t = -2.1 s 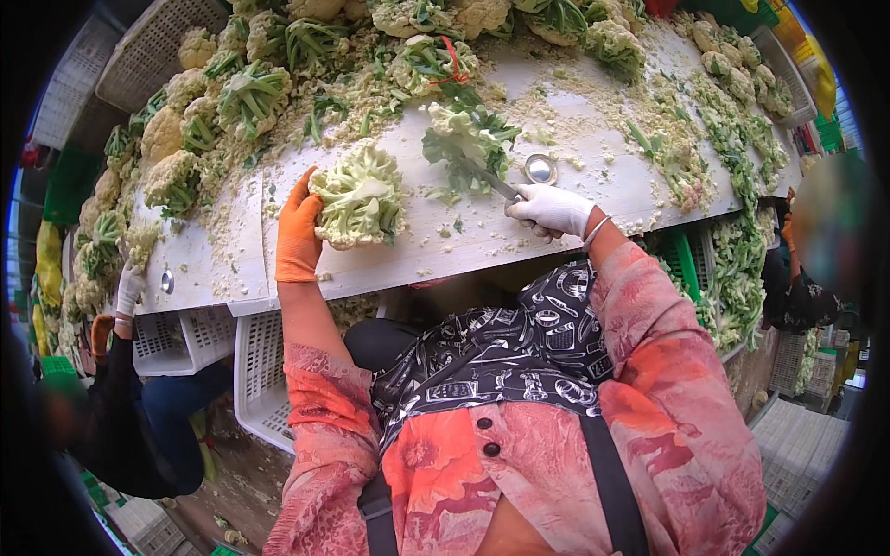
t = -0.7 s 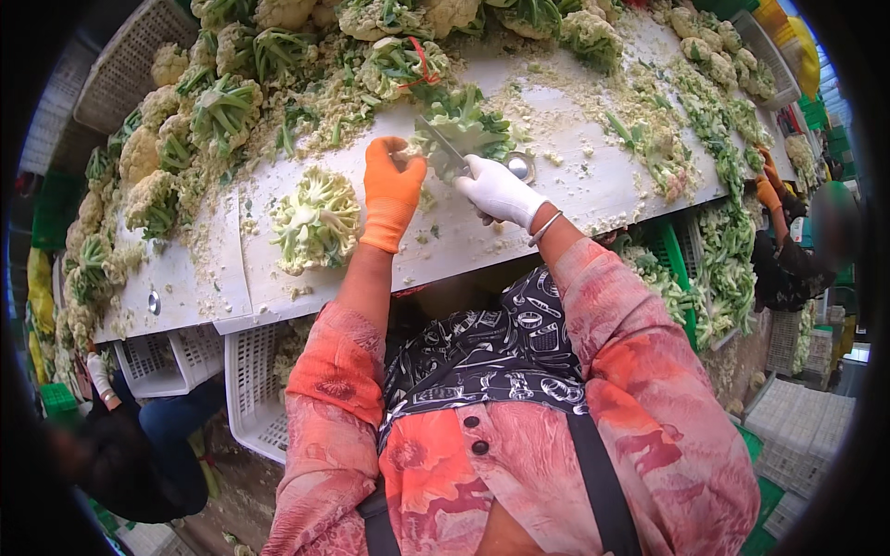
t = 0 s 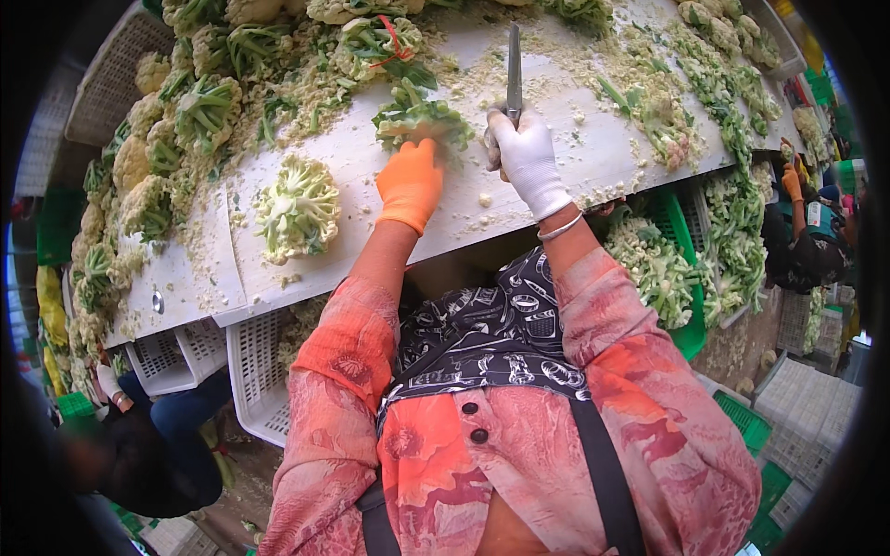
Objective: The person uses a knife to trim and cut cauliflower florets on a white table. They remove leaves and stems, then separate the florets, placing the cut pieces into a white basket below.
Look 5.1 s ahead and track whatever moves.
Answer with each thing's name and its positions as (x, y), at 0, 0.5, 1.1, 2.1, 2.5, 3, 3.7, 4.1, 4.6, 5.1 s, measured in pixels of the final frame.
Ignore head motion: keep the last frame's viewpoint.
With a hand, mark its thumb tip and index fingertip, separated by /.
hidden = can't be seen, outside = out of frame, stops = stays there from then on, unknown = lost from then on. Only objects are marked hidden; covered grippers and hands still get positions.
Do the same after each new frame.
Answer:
knife: (513, 95) (534, 89) (530, 86) (643, 105) (734, 238) (718, 192) (613, 161) (486, 172) (451, 191) (475, 130)
cauliflower head: (298, 208) (298, 208) (298, 208) (301, 204) (306, 200) (276, 225) (300, 194) (280, 199) (286, 224) (347, 224)
leafy cauliflower stem: (420, 118) (420, 118) (420, 118) (544, 175) hidden hidden hidden hidden hidden hidden
left hand: (435, 163)/(426, 153) (487, 201)/(481, 192) (313, 304)/(306, 304) (287, 215)/(281, 207) (313, 212)/(295, 202) (411, 188)/(391, 178) (309, 208)/(282, 172) (272, 206)/(265, 184) (266, 246)/(290, 197) (374, 256)/(358, 207)
right hand: (491, 111)/(492, 112) (509, 101)/(509, 104) (505, 106)/(501, 102) (619, 130)/(617, 121) (723, 254)/(723, 253) (705, 216)/(704, 206) (607, 193)/(601, 176) (488, 207)/(479, 191) (457, 228)/(447, 209) (471, 167)/(474, 156)

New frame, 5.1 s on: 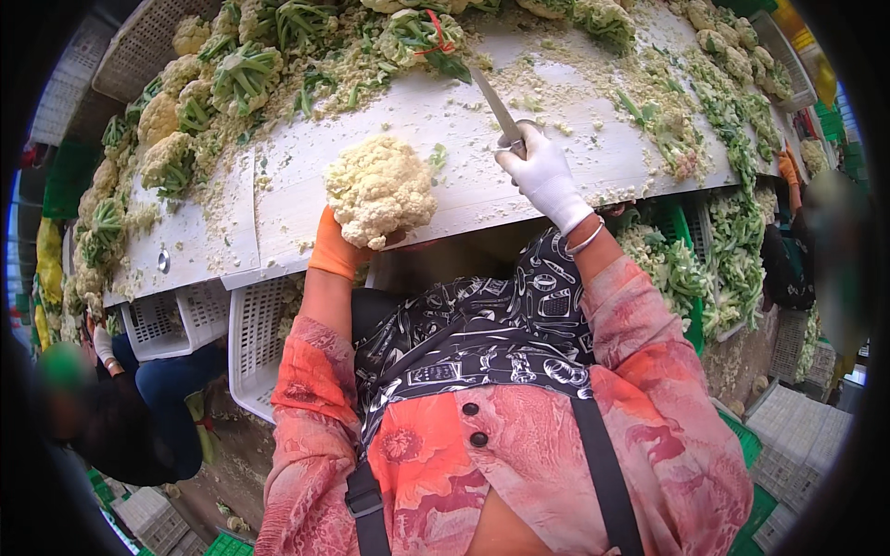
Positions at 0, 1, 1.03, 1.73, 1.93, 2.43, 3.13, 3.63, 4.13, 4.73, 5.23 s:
knife: (506, 122) (546, 85) (540, 82) (468, 137) (428, 142) (423, 98) (444, 84) (445, 92) (446, 96) (439, 109) (422, 93)
cauliflower head: (380, 190) (378, 191) (378, 191) (385, 194) (389, 187) (401, 184) (402, 186) (399, 182) (409, 181) (406, 183) (401, 182)
small round metal dish: (512, 140) (525, 117) (513, 116) (443, 180) (415, 181) (414, 132) (434, 123) (432, 131) (434, 128) (431, 138) (407, 135)
left hand: (398, 228)/(388, 182) (323, 166)/(319, 155) (337, 164)/(340, 152) (364, 178)/(357, 162) (366, 169)/(360, 148) (378, 172)/(373, 147) (379, 171)/(374, 146) (378, 178)/(360, 151) (392, 177)/(380, 154) (390, 176)/(384, 153) (388, 184)/(360, 156)
right hand: (500, 154)/(502, 146) (533, 117)/(537, 105) (527, 116)/(529, 104) (452, 179)/(454, 165) (422, 175)/(423, 162) (414, 138)/(418, 126) (432, 128)/(433, 116) (426, 137)/(433, 128) (428, 126)/(443, 129) (437, 128)/(452, 139) (412, 121)/(425, 119)

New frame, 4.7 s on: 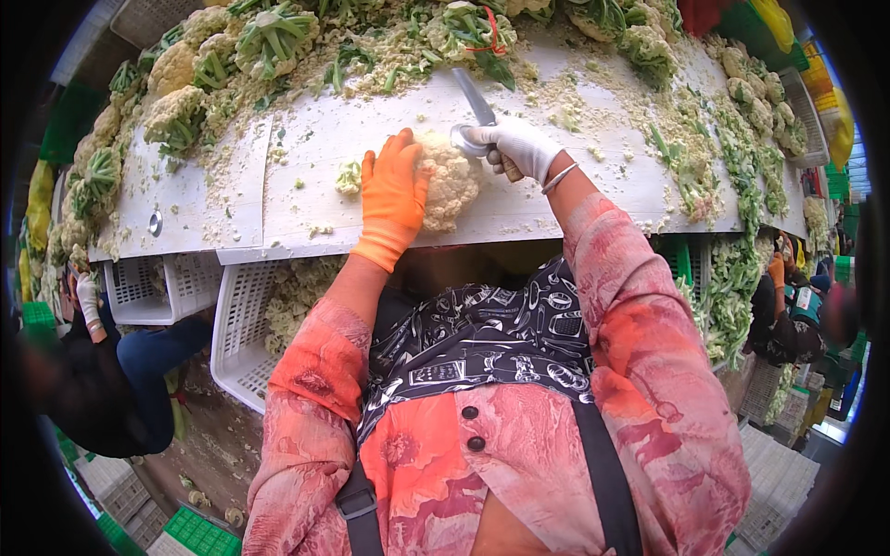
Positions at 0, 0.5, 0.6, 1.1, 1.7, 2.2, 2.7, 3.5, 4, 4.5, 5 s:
knife: (481, 110) (470, 91) (480, 96) (504, 118) (584, 131) (667, 274) (606, 186) (499, 253) (607, 191) (564, 193) (476, 201)
cauliflower head: (438, 181) (433, 179) (435, 176) (441, 178) (447, 172) (440, 179) (440, 179) (440, 179) (440, 179) (443, 163) (395, 174)
small round metal dish: (471, 139) (452, 131) (464, 131) (491, 154) (566, 162) hidden hidden hidden hidden hidden hidden
small cauliflower floret: (349, 178) (349, 178) (349, 178) (349, 178) (349, 178) (356, 175) (363, 171) (488, 266) hidden hidden hidden
left hand: (421, 170)/(420, 145) (417, 178)/(391, 143) (427, 189)/(402, 146) (435, 210)/(411, 152) (437, 205)/(411, 149) (379, 175)/(359, 148) (355, 178)/(359, 150) (480, 271)/(485, 220) (304, 294)/(281, 279) (447, 202)/(432, 136) (354, 141)/(363, 153)
right hand: (476, 130)/(488, 143) (455, 118)/(465, 118) (466, 118)/(476, 119) (479, 155)/(489, 146) (568, 157)/(575, 151) (655, 290)/(658, 286) (588, 207)/(590, 194) (499, 260)/(503, 244) (595, 187)/(592, 181) (551, 198)/(548, 184) (482, 232)/(478, 217)

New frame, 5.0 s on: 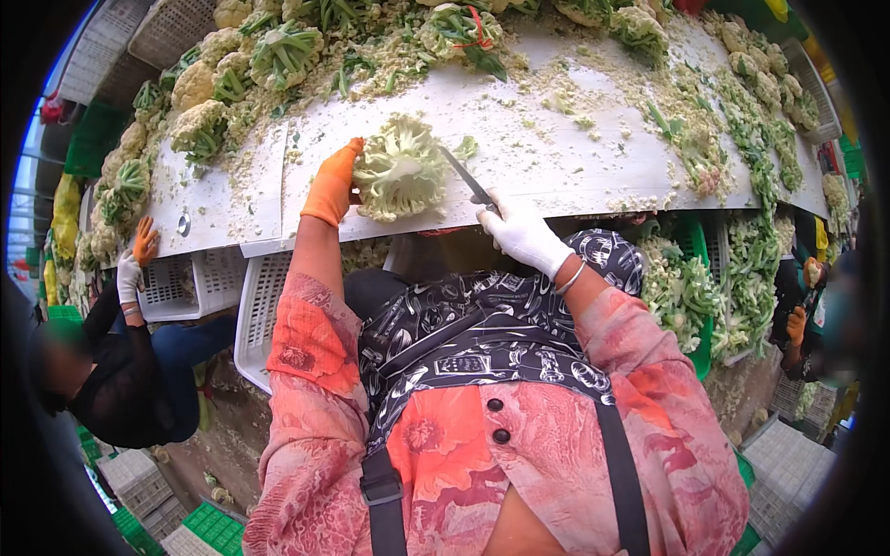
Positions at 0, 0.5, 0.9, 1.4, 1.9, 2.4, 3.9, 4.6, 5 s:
knife: (474, 186) (463, 176) (452, 164) (472, 163) (435, 190) (445, 162) (437, 187) (432, 202) (429, 200)
left hand: (359, 139)/(370, 151) (395, 162)/(369, 140) (402, 166)/(379, 139) (394, 159)/(373, 139) (395, 161)/(372, 141) (377, 161)/(341, 155) (398, 183)/(380, 150) (400, 175)/(369, 164) (393, 167)/(360, 169)
right hand: (482, 214)/(479, 202) (473, 202)/(473, 191) (465, 182)/(475, 180) (471, 186)/(483, 199) (427, 213)/(434, 221) (453, 187)/(459, 188) (439, 214)/(450, 232) (429, 225)/(434, 233) (424, 225)/(433, 229)

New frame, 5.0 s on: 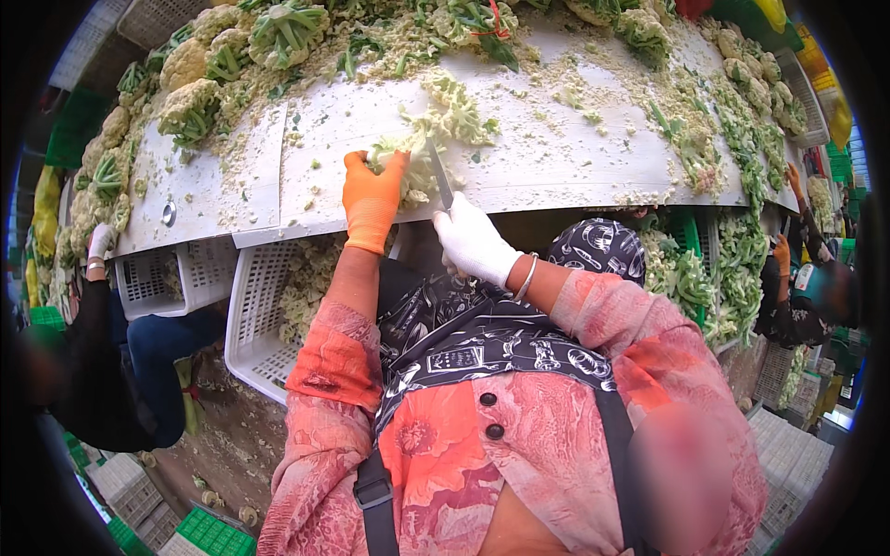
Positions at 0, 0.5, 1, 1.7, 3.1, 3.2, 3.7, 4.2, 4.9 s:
knife: (444, 188) (432, 174) (462, 153) (416, 186) (425, 176) (421, 173) (412, 169) (414, 199) (392, 185)
cauliflower head: (403, 168) (398, 166) (408, 161) (406, 152) (390, 153) (390, 152) (384, 155) (374, 163) (364, 176)
left hand: (404, 153)/(365, 155) (391, 148)/(362, 154) (386, 140)/(378, 126) (401, 152)/(376, 137) (384, 138)/(356, 150) (385, 139)/(356, 150) (366, 144)/(355, 155) (355, 155)/(361, 172) (340, 170)/(369, 178)
right hand: (439, 213)/(446, 218) (437, 188)/(439, 196) (461, 183)/(467, 187) (416, 195)/(426, 209) (422, 198)/(430, 205) (415, 194)/(422, 202) (404, 187)/(421, 202) (416, 223)/(425, 227) (402, 200)/(405, 201)

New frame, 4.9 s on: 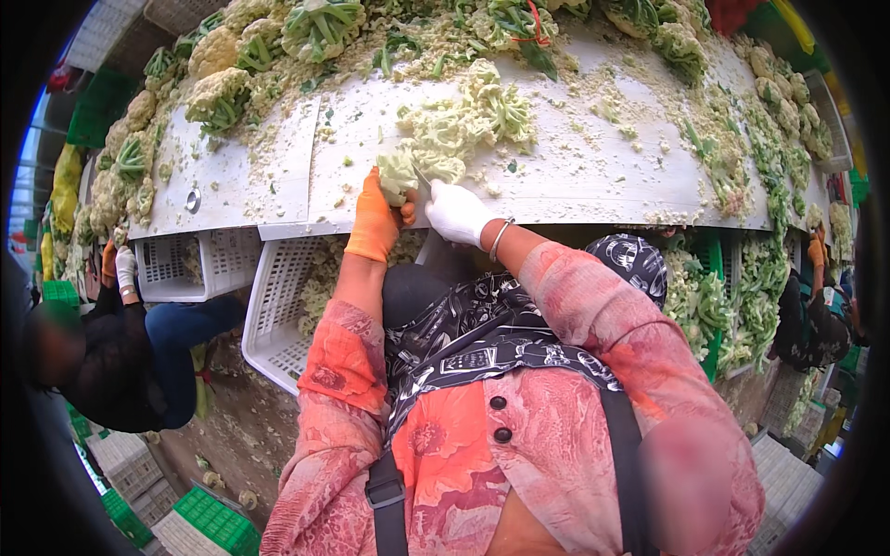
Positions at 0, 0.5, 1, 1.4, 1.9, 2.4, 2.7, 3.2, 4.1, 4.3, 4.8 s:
knife: (424, 186) (442, 208) (503, 195) (489, 151) (481, 136) (459, 170) (451, 189) (510, 121) (526, 104) (526, 107) (501, 101)
cauliflower head: (396, 175) (364, 173) hidden hidden hidden hidden hidden hidden hidden hidden hidden
left hand: (372, 168)/(401, 178) (346, 166)/(378, 160) (600, 199)/(600, 184) (439, 180)/(433, 164) (406, 139)/(434, 136) (404, 135)/(425, 132) (418, 159)/(427, 150) (372, 203)/(350, 189) (448, 148)/(426, 121) (447, 148)/(431, 130) (460, 148)/(444, 124)
right hand: (434, 203)/(436, 204) (451, 230)/(457, 239) (501, 238)/(496, 235) (480, 176)/(489, 159) (466, 163)/(466, 155) (466, 200)/(471, 185) (450, 215)/(460, 226) (496, 146)/(496, 154) (512, 128)/(505, 127) (513, 129)/(504, 130) (482, 130)/(472, 122)

